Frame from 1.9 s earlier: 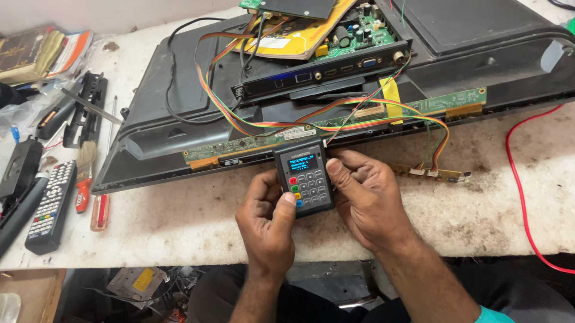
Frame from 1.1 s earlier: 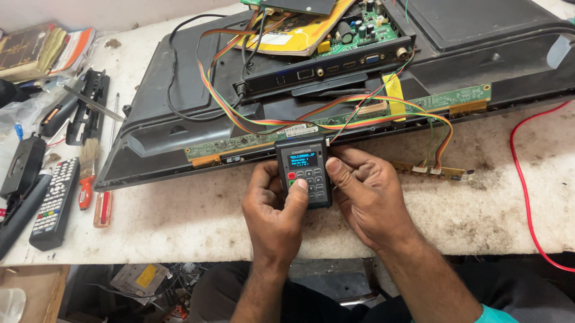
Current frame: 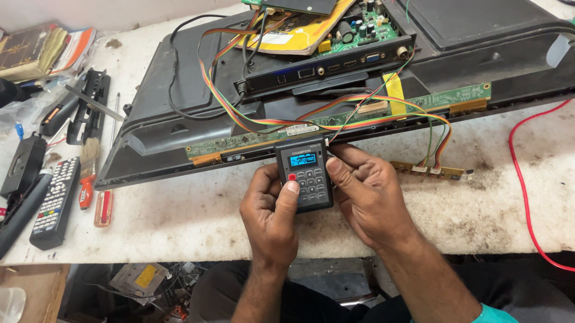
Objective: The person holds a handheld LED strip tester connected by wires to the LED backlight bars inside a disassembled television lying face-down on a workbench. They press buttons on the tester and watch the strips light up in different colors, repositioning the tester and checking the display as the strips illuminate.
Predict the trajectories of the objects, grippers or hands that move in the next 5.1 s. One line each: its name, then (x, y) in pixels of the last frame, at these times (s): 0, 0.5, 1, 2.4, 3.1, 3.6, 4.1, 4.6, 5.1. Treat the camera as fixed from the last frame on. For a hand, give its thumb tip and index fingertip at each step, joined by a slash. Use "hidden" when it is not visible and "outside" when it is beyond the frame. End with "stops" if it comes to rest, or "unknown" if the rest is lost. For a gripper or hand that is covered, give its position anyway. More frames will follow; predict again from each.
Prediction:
left hand: (291, 184)/(293, 167) (290, 183)/(294, 166) (290, 180)/(294, 165) (305, 187)/(295, 163) (308, 181)/(299, 170) (305, 184)/(297, 169) (273, 183)/(290, 167) (276, 183)/(289, 165) (278, 182)/(292, 165)

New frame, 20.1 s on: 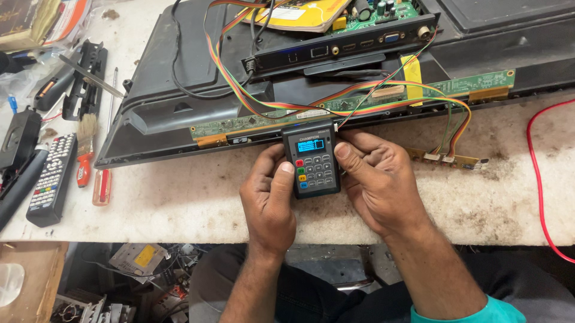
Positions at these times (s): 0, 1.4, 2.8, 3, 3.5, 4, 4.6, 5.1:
left hand: (285, 166)/(293, 144) (315, 167)/(297, 143) (315, 170)/(299, 144) (315, 170)/(298, 144) (309, 171)/(296, 144) (296, 172)/(294, 143) (315, 170)/(299, 144) (315, 170)/(298, 143)

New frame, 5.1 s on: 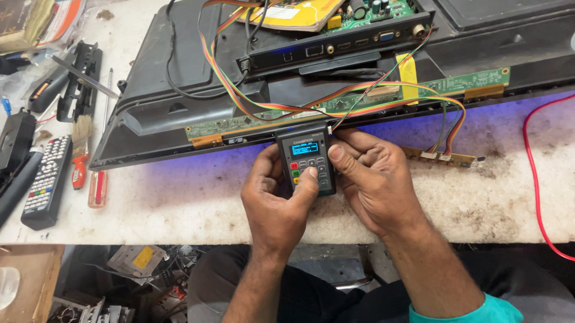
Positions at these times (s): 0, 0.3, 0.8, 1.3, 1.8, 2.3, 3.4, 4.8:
left hand: (312, 169)/(295, 142) (312, 169)/(295, 142) (312, 170)/(295, 143) (312, 170)/(294, 142) (313, 170)/(294, 142) (313, 171)/(293, 142) (311, 170)/(295, 144) (293, 166)/(291, 142)

